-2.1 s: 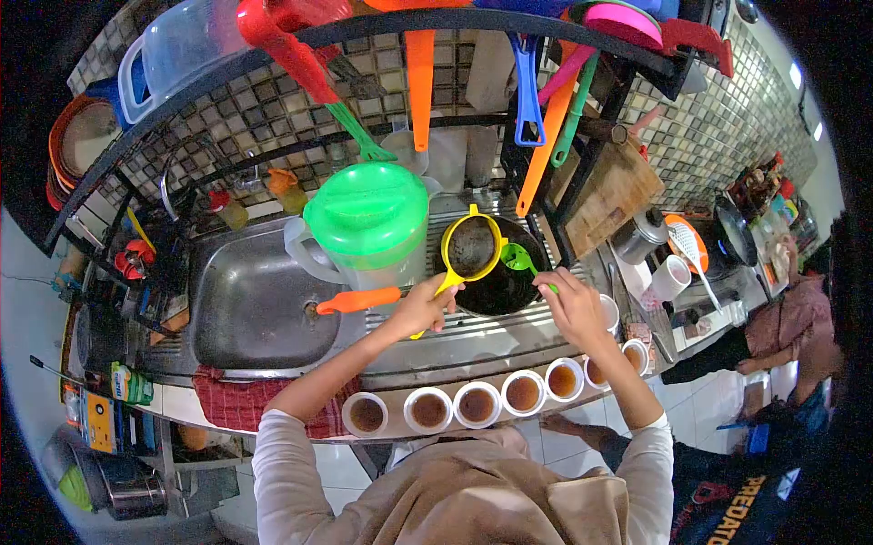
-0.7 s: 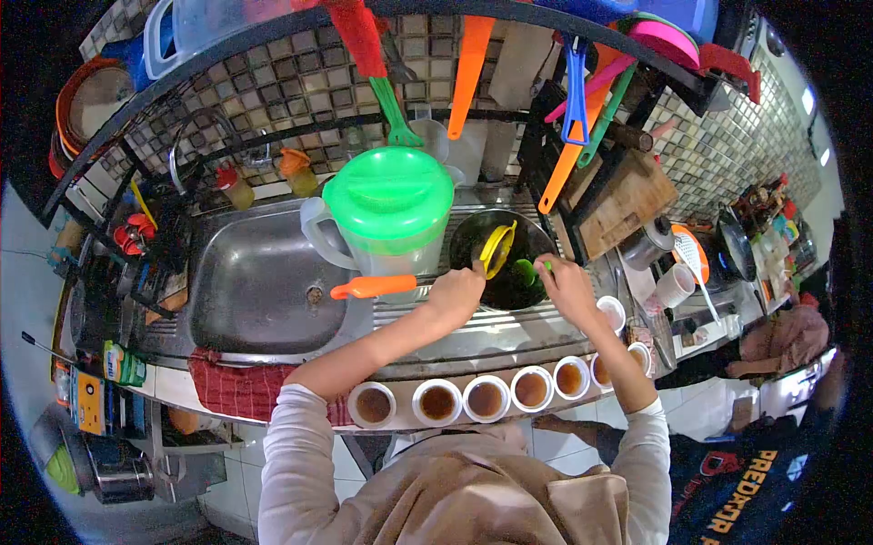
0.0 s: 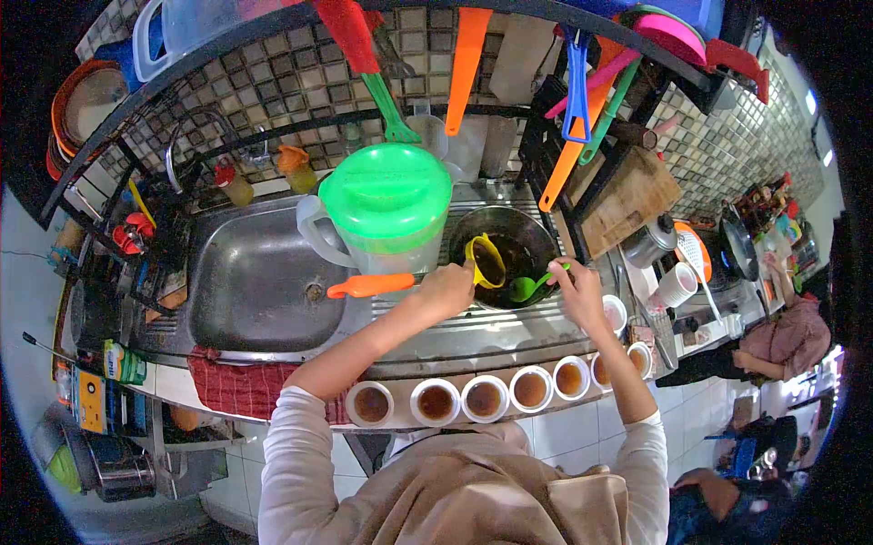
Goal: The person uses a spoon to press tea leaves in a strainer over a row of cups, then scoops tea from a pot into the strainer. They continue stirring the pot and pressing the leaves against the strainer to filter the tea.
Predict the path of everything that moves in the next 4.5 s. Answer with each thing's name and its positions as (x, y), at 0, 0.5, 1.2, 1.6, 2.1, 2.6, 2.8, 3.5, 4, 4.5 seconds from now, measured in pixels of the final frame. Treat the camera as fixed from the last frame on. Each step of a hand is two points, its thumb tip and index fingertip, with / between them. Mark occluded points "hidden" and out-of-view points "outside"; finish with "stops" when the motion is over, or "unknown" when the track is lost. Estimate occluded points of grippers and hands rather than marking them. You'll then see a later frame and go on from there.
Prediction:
yellow plastic strainer: (483, 263) (492, 268) (493, 268) (494, 268) (493, 259) (493, 246) (488, 252) (492, 267) stops
green plastic spoon: (533, 285) (513, 256) (507, 271) (508, 258) (525, 271) (533, 270) (530, 273) (505, 268) (511, 268) (502, 268)
left hand: (470, 284)/(465, 269) (480, 289)/(466, 285) (481, 287)/(466, 290) (482, 291)/(470, 284) (463, 298)/(465, 287) (466, 287)/(455, 276) (461, 294)/(449, 282) (471, 290)/(465, 282) (462, 293)/(462, 283) (450, 290)/(459, 292)
right hand: (555, 264)/(556, 264) (534, 264)/(534, 259) (520, 267)/(519, 264) (527, 260)/(527, 256) (544, 274)/(543, 270) (552, 269)/(552, 267) (552, 266)/(551, 266) (530, 280)/(528, 274) (533, 285)/(532, 278) (538, 298)/(536, 291)

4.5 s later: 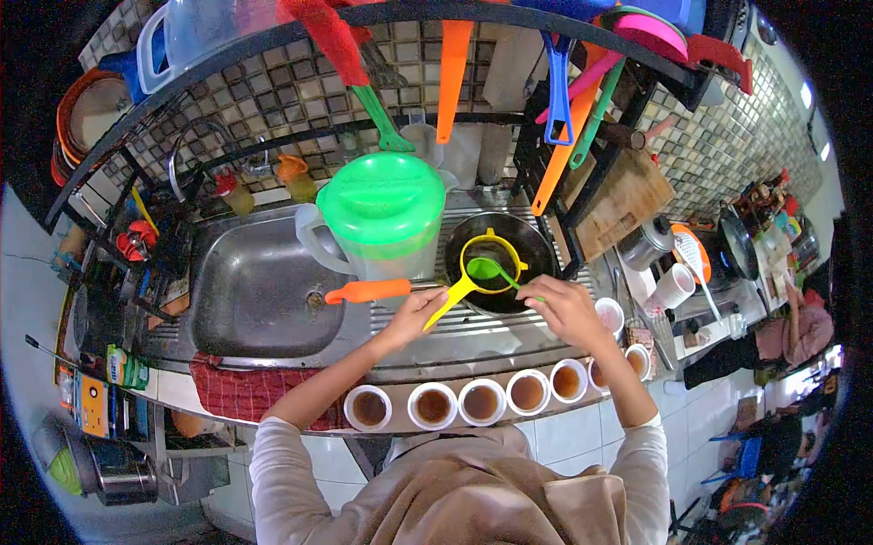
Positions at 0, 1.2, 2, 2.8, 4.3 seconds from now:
green plastic spoon: (495, 272) (522, 285) (513, 277) (505, 260) (505, 266)
left hand: (446, 295)/(455, 297) (451, 298)/(448, 286) (476, 294)/(481, 295) (476, 292)/(478, 289) (465, 299)/(464, 278)
right hand: (532, 301)/(530, 294) (572, 263)/(559, 265) (531, 261)/(528, 262) (522, 268)/(521, 263) (540, 288)/(533, 281)

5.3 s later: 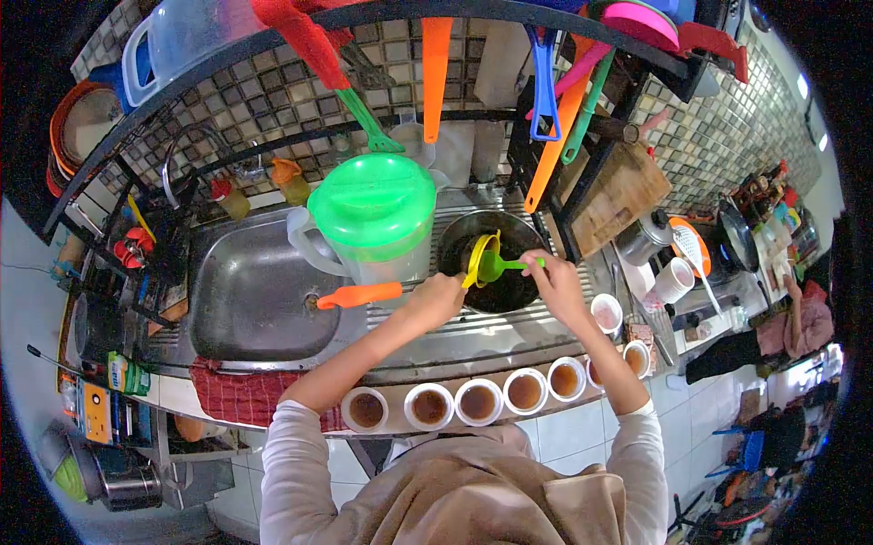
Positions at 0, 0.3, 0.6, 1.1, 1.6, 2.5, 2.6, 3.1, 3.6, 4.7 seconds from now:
yellow plastic strainer: (480, 262) (480, 261) (481, 262) (489, 255) (484, 259) (492, 276) (492, 276) (492, 277) (491, 277) (483, 259)
green plastic spoon: (502, 264) (495, 268) (496, 267) (510, 239) (505, 250) (503, 273) (503, 272) (501, 276) (503, 275) (506, 251)
left hand: (464, 292)/(462, 282) (465, 291)/(462, 283) (466, 291)/(464, 280) (453, 302)/(452, 279) (454, 300)/(453, 280) (471, 295)/(461, 292) (471, 294)/(462, 292) (469, 295)/(459, 294) (469, 296)/(459, 293) (435, 298)/(435, 285)
right hand: (534, 259)/(529, 258) (513, 273)/(510, 270) (516, 269)/(513, 265) (535, 283)/(534, 276) (535, 283)/(532, 276) (526, 255)/(523, 260) (520, 256)/(519, 260) (518, 263)/(516, 266) (520, 262)/(518, 263) (531, 299)/(528, 287)

